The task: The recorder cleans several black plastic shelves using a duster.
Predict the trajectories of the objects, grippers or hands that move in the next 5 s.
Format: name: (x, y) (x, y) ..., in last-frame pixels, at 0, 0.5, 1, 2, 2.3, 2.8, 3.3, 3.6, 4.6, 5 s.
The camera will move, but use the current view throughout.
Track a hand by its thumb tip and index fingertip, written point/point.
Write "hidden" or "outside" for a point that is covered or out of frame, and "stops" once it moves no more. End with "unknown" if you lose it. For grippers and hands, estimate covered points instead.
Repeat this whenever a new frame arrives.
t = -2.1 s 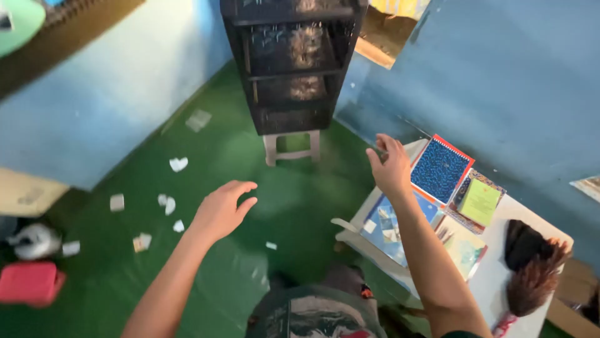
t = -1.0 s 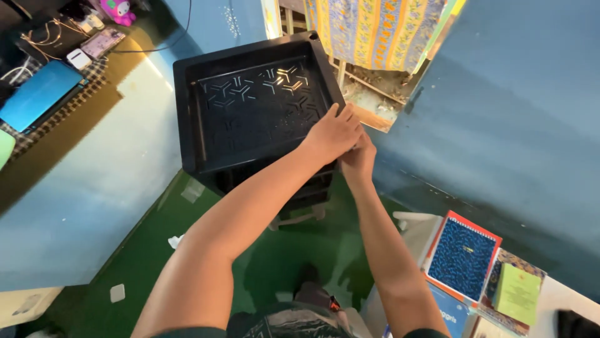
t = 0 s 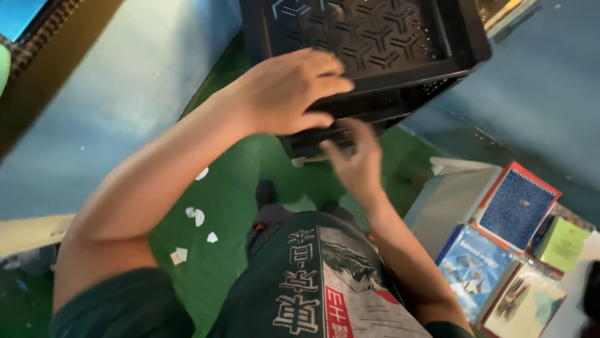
black plastic shelf tray: (366, 33) (307, 31) (300, 32) outside outside outside (323, 0) outside (264, 326) outside
left hand: (327, 120)/(350, 83) (257, 105)/(272, 101) (254, 101)/(274, 102) (219, 41)/outside outside outside outside outside (253, 222)/(272, 223) (277, 293)/(294, 293)
right hand: (325, 142)/(343, 120) (267, 113)/(276, 113) (263, 109)/(275, 109) (323, 114)/(330, 93) (323, 84)/(339, 74) (310, 94)/(340, 84) (302, 80)/(335, 70) (300, 69)/(340, 59) outside outside

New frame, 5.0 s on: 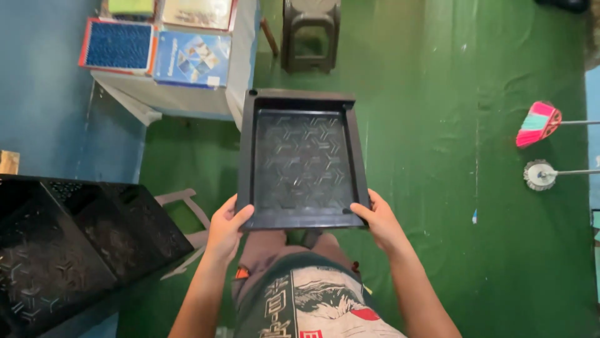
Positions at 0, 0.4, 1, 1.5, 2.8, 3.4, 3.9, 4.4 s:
black plastic shelf tray: (300, 160) (310, 109) (310, 49) outside outside outside stops
left hand: (250, 208)/(251, 192) (259, 146)/(261, 132) (261, 74)/(263, 68) (277, 62)/(271, 60) (308, 73)/(301, 78) (279, 137)/(259, 141) (307, 280)/(280, 306) outside
right hand: (353, 208)/(350, 194) (355, 162)/(355, 152) (354, 112)/(352, 110) (360, 46)/(358, 44) (344, 30)/(353, 23) (246, 29)/(228, 17) (204, 140)/(152, 134) (92, 254)/(23, 268)

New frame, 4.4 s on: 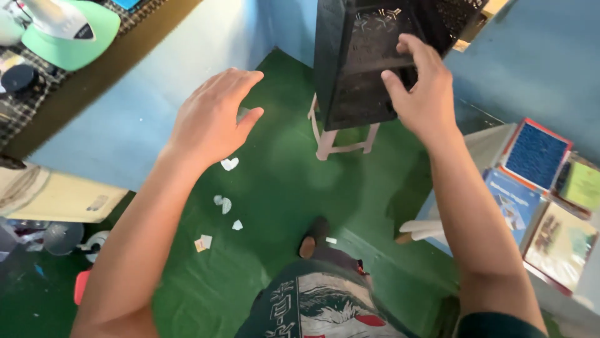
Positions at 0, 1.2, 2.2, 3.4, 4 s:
black lattice side panel: hidden (342, 16) (352, 10) (373, 272) (384, 321)
left hand: (259, 111)/(257, 74) outside outside (334, 253)/(357, 249) (374, 289)/(391, 300)
right hand: (386, 72)/(403, 34) (336, 67)/(355, 57) (347, 70)/(357, 69) (320, 299)/(328, 299) (317, 328)/(322, 331)

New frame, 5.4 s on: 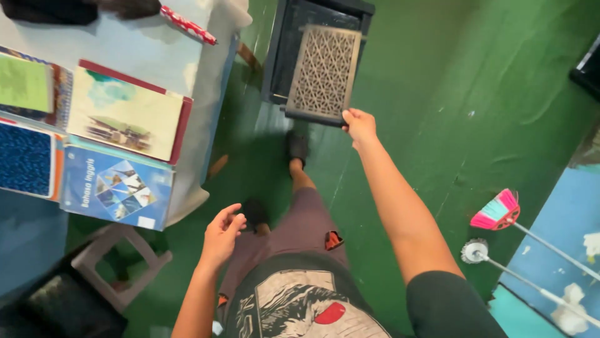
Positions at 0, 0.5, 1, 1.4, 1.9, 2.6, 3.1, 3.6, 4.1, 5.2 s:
black lattice side panel: (323, 73) (316, 60) (313, 54) (308, 58) stops
left hand: (241, 218)/(239, 206) (269, 214)/(264, 206) (273, 235)/(266, 225) (267, 296)/(255, 286) outside outside outside outside outside outside
right hand: (344, 112)/(343, 110) (333, 102)/(335, 97) (326, 107)/(338, 90) (281, 159)/(278, 148) outside outside outside outside outside outside

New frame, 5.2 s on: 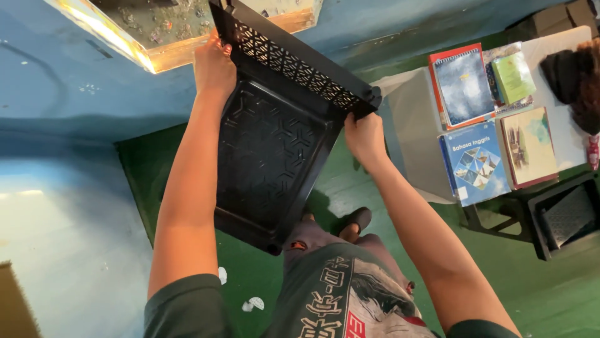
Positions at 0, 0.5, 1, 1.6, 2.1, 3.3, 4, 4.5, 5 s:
black lattice side panel: (295, 64) (295, 63) (290, 69) (288, 65) (297, 64) (463, 250) outside (570, 306) (573, 264)
left hand: (225, 45)/(229, 29) (226, 46)/(231, 30) (224, 49)/(228, 34) (256, 73)/(214, 54) (339, 157)/(312, 104) (447, 255)/(435, 221) (532, 333)/(539, 310) (541, 288)/(544, 277) (542, 249)/(532, 242)
right hand: (350, 112)/(353, 115) (349, 114)/(354, 121) (347, 120)/(349, 123) (348, 120)/(348, 119) (352, 118)/(340, 95) (473, 284)/(500, 280) outside (533, 337)/(528, 329) (558, 297)/(549, 292)

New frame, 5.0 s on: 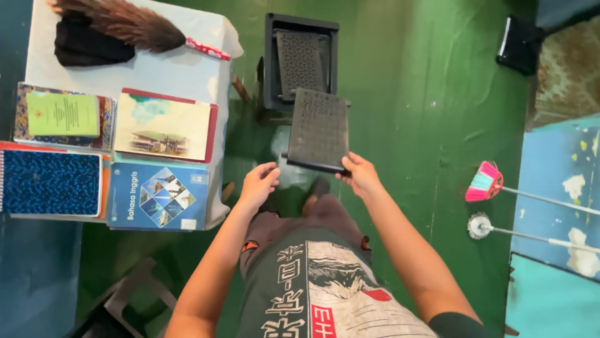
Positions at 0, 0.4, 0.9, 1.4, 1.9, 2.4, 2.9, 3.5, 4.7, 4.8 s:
black lattice side panel: (319, 130) (312, 73) (302, 66) (304, 65) (303, 66) (335, 80) hidden hidden hidden hidden
left hand: (278, 171)/(276, 164) (264, 182)/(259, 179) (303, 178)/(293, 176) (320, 202)/(310, 202) (348, 220)/(337, 219) (336, 236)/(316, 237) outside outside outside outside
right hand: (344, 158)/(344, 152) (337, 101)/(337, 95) (325, 101)/(328, 90) (318, 87)/(323, 87) (321, 97)/(320, 90) (323, 150)/(311, 144) outside outside outside outside

